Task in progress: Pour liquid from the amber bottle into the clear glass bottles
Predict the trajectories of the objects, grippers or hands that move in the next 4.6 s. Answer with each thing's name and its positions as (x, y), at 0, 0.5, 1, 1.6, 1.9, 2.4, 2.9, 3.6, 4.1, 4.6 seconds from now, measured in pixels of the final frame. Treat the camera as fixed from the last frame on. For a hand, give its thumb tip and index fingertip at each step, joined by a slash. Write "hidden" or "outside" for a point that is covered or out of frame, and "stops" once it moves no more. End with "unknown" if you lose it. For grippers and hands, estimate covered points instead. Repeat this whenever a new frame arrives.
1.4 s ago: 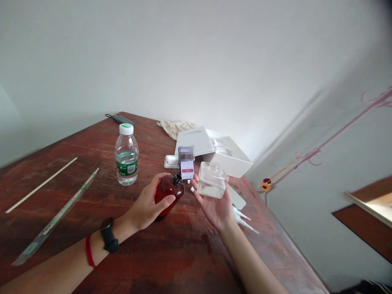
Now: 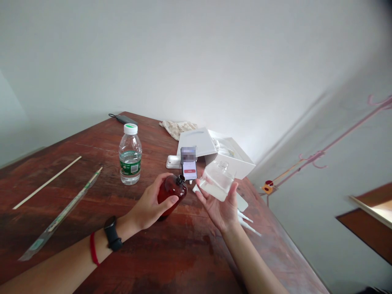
clear square glass bottle: (218, 180) (217, 179) (217, 177) (210, 179) (207, 182) (205, 184) (204, 186) (204, 187) stops
left hand: (177, 196)/(174, 177) (177, 195)/(173, 178) (176, 195)/(173, 177) (176, 194)/(176, 174) (178, 196)/(175, 173) (181, 200)/(177, 173) (182, 201)/(178, 174) (183, 203)/(178, 176) stops
right hand: (234, 182)/(210, 171) (231, 184)/(214, 170) (230, 182)/(215, 167) (220, 187)/(211, 171) (217, 190)/(210, 168) (210, 195)/(207, 171) (206, 198)/(206, 171) (206, 200)/(207, 171) stops

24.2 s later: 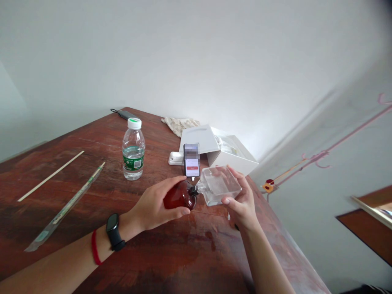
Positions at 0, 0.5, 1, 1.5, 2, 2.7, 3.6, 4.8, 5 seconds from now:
left hand: (191, 211)/(186, 177) (191, 212)/(187, 178) (191, 213)/(187, 179) (191, 212)/(186, 179) (191, 213)/(186, 179) (191, 214)/(186, 179) (192, 217)/(187, 180) stops
right hand: (221, 197)/(227, 169) (222, 198)/(228, 168) (223, 198)/(228, 168) (222, 198)/(228, 168) (222, 198)/(229, 168) (223, 198)/(228, 168) (225, 200)/(228, 168) (227, 203)/(230, 168) (227, 204)/(231, 169)

